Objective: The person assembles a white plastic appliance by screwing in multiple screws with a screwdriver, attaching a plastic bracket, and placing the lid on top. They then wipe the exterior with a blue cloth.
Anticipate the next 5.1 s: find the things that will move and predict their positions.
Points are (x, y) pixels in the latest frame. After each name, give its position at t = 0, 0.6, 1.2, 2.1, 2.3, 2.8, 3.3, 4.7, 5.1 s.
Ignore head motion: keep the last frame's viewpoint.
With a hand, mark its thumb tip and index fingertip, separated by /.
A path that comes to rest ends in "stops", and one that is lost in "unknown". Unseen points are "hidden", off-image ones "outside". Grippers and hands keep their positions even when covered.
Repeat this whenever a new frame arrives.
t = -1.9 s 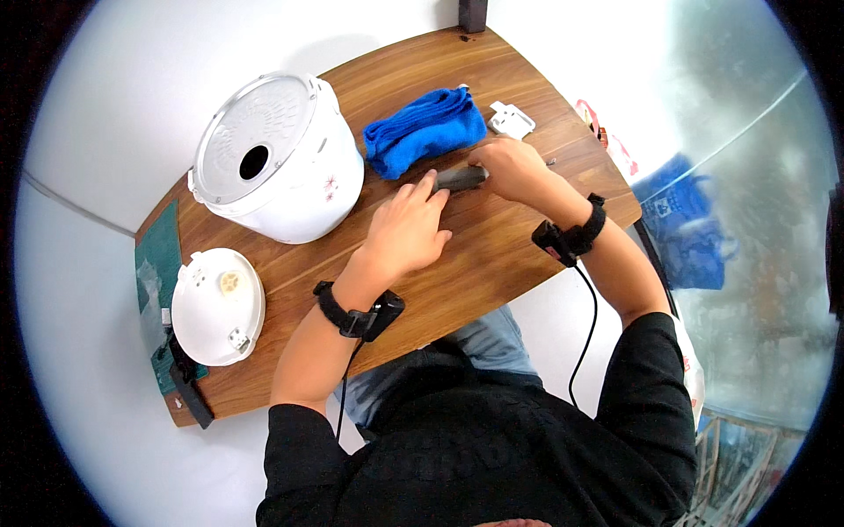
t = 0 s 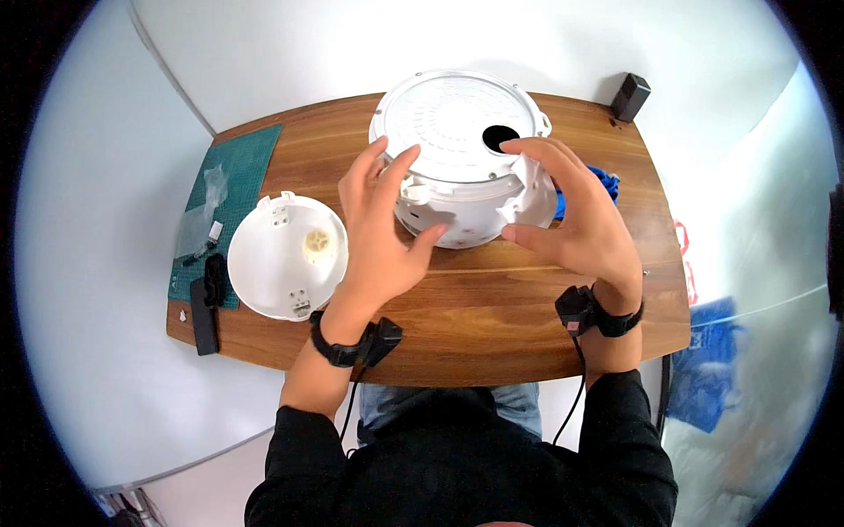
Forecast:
white rice cooker body: (459, 158) (462, 154) (470, 143) stops
white plastic bracket: (534, 195) (558, 175) (525, 216) (494, 238) (493, 236) (494, 226) (491, 206) (492, 191) (492, 190)
left hand: (439, 224)/(419, 154) (430, 213)/(439, 169) (470, 233)/(473, 187) (452, 236)/(466, 230) (453, 232)/(466, 225) (474, 245)/(467, 206) (471, 220)/(457, 210) (473, 206)/(477, 163) (473, 204)/(478, 164)
right hand: (515, 230)/(511, 150) (532, 206)/(548, 142) (521, 233)/(538, 213) (529, 234)/(524, 231) (525, 233)/(525, 227) (524, 224)/(523, 214) (506, 216)/(518, 201) (493, 213)/(508, 156) (495, 211)/(508, 157)

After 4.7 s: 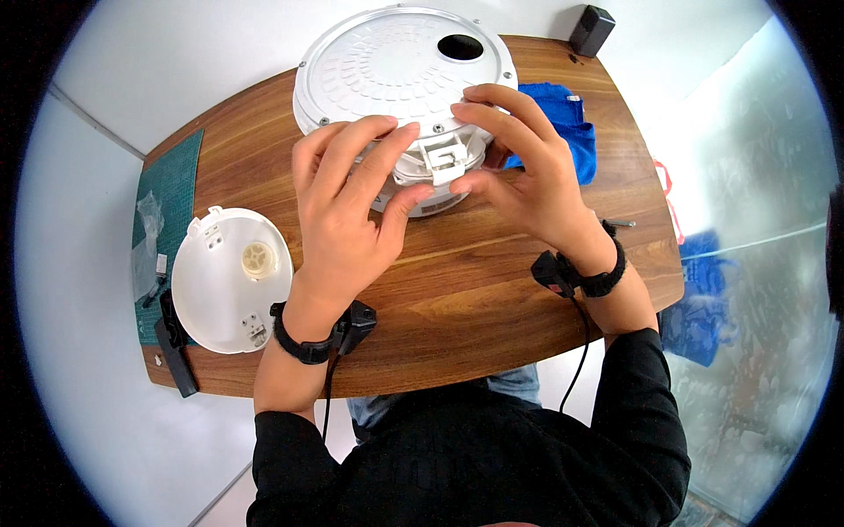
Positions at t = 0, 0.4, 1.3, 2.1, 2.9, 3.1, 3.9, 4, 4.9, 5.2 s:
white rice cooker body: (405, 105) (405, 107) (408, 107) (396, 110) (415, 159) stops
round white cooker lid: (232, 281) (232, 281) (232, 281) (232, 281) (250, 263) (246, 267) (252, 248) (241, 157) (407, 57) (408, 67)
left hand: (421, 185)/(416, 131) (421, 183)/(418, 132) (414, 193)/(416, 133) (410, 185)/(413, 132) (220, 325)/(191, 302) (218, 325)/(190, 299) (169, 340)/(146, 278) (192, 297)/(153, 242) (335, 69)/(322, 67) (347, 74)/(305, 75)
right hand: (448, 189)/(457, 114) (451, 186)/(457, 115) (459, 178)/(458, 116) (472, 169)/(460, 109) (340, 318)/(293, 283) (338, 310)/(291, 274) (339, 262)/(327, 164) (352, 232)/(365, 108) (490, 9)/(505, 17) (477, 27)/(500, 24)

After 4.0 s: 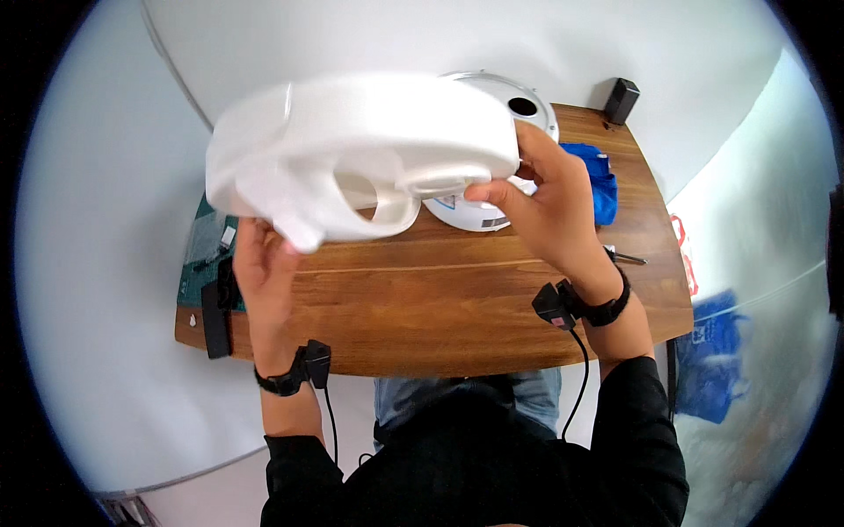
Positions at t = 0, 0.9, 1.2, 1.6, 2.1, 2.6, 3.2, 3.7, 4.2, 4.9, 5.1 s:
round white cooker lid: (363, 152) (483, 111) (483, 119) (481, 125) (483, 127) (483, 128) (485, 130) (485, 129) (480, 132) stops
left hand: (299, 236)/(271, 190) (444, 109)/(427, 107) (452, 114)/(413, 109) (439, 121)/(405, 121) (439, 119)/(407, 89) (442, 120)/(410, 91) (462, 115)/(414, 92) (463, 115)/(415, 91) (461, 121)/(414, 94) (447, 121)/(409, 94) (447, 111)/(434, 75)
right hand: (460, 194)/(476, 131) (544, 85)/(553, 89) (534, 96)/(549, 94) (531, 105)/(546, 96) (533, 107)/(553, 86) (533, 105)/(555, 87) (540, 97)/(552, 84) (539, 96)/(547, 83) (533, 101)/(541, 89) stops

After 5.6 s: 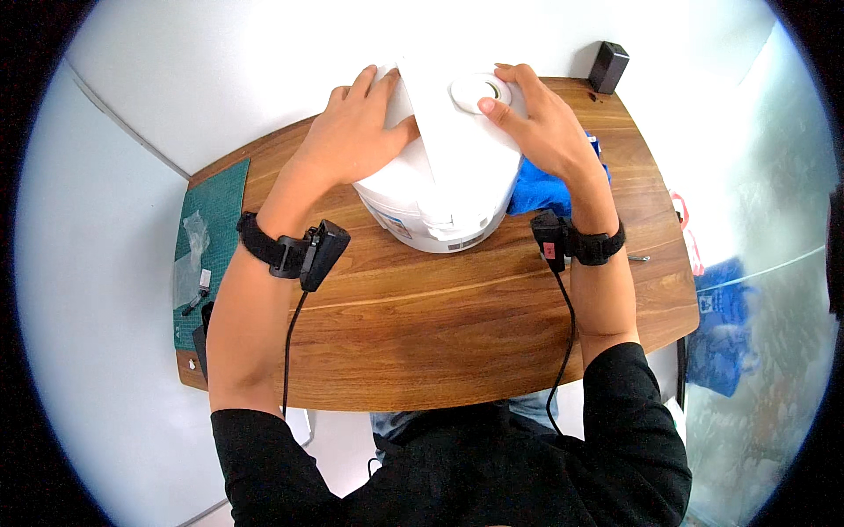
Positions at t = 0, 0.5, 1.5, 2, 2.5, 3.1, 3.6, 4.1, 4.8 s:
white rice cooker body: (437, 208) (437, 208) (440, 226) (437, 213) (438, 218) (428, 198) stops
left hand: (416, 120)/(387, 73) (408, 113)/(379, 73) (444, 223)/(450, 170) (446, 223)/(419, 157) (443, 219)/(415, 161) (356, 102)/(354, 86) (341, 107)/(338, 91) (466, 282)/(472, 265) (560, 312)/(560, 293)
right hand: (477, 101)/(505, 76) (480, 95)/(501, 78) (476, 212)/(469, 155) (481, 211)/(481, 136) (476, 214)/(481, 143) (497, 61)/(480, 60) (508, 77)/(498, 79) (653, 267)/(652, 251) (651, 254)/(644, 250)

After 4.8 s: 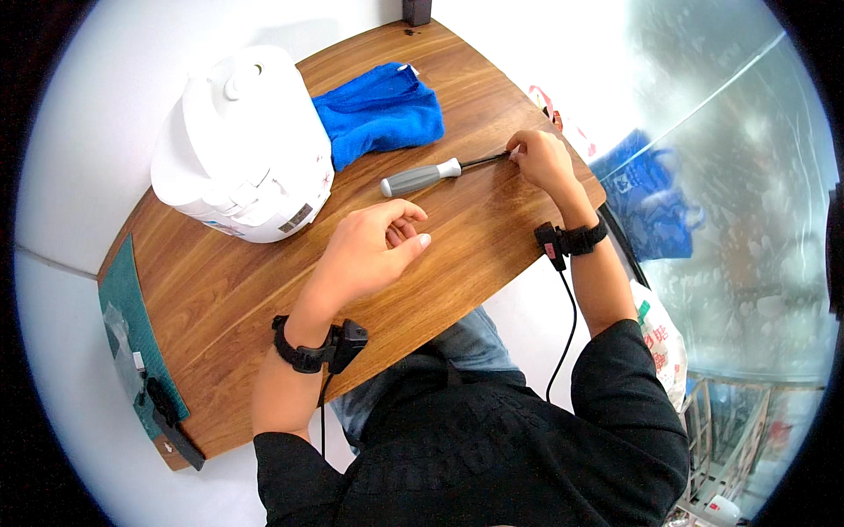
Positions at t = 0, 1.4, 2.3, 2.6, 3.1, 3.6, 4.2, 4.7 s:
gray-handled screwdriver: (440, 171) (418, 176) (410, 145) (445, 100) (419, 132) (432, 124) (434, 124) (429, 129)
small metal screw: (512, 154) hidden hidden hidden hidden (325, 182) (330, 184) (330, 191)
left hand: (423, 240)/(418, 221) (351, 237)/(358, 230) (361, 199)/(358, 202) (366, 132)/(365, 143) (307, 172)/(321, 186) (320, 187)/(327, 180) (326, 190)/(330, 178) (326, 195)/(329, 184)
right hand: (522, 149)/(513, 148) (399, 189)/(388, 164) (410, 162)/(407, 137) (424, 92)/(447, 60) (452, 92)/(463, 73) (478, 85)/(484, 72) (481, 88)/(479, 74) (479, 93)/(477, 75)

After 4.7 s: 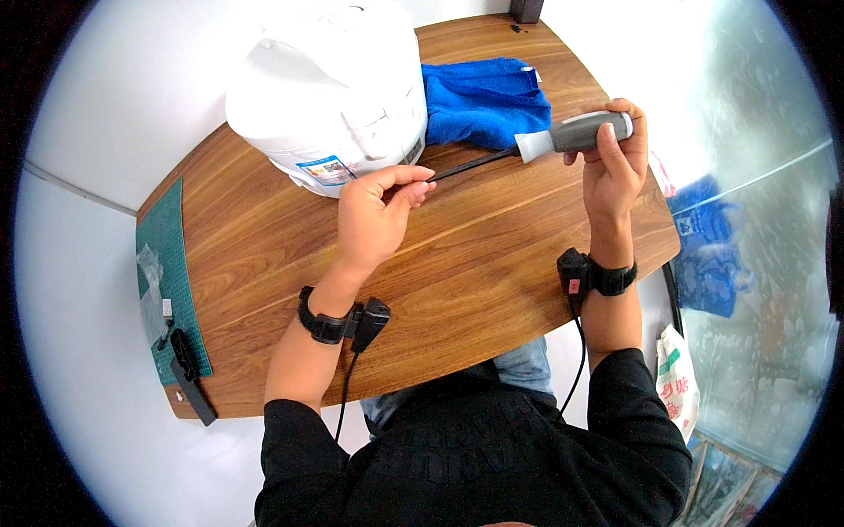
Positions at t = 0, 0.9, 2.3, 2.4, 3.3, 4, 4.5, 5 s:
white rice cooker body: (338, 153) (338, 153) (338, 153) (338, 153) (338, 153) (354, 134) (350, 132) (351, 142)
gray-handled screwdriver: (546, 142) (549, 149) (559, 135) (559, 134) (552, 142) (556, 142) (553, 136) (554, 118)
small metal screw: (429, 180) (401, 142) (415, 117) (414, 117) (403, 116) (420, 102) stops
left hand: (424, 184)/(429, 173) (393, 143)/(386, 136) (457, 169)/(411, 112) (457, 170)/(412, 111) (368, 152)/(350, 108) (376, 128)/(363, 74) (397, 118)/(385, 67) (361, 143)/(375, 88)
right hand: (608, 123)/(609, 103) (606, 162)/(605, 139) (613, 145)/(617, 132) (611, 146)/(615, 132) (596, 163)/(610, 149) (598, 167)/(614, 156) (590, 164)/(611, 148) (612, 135)/(614, 101)

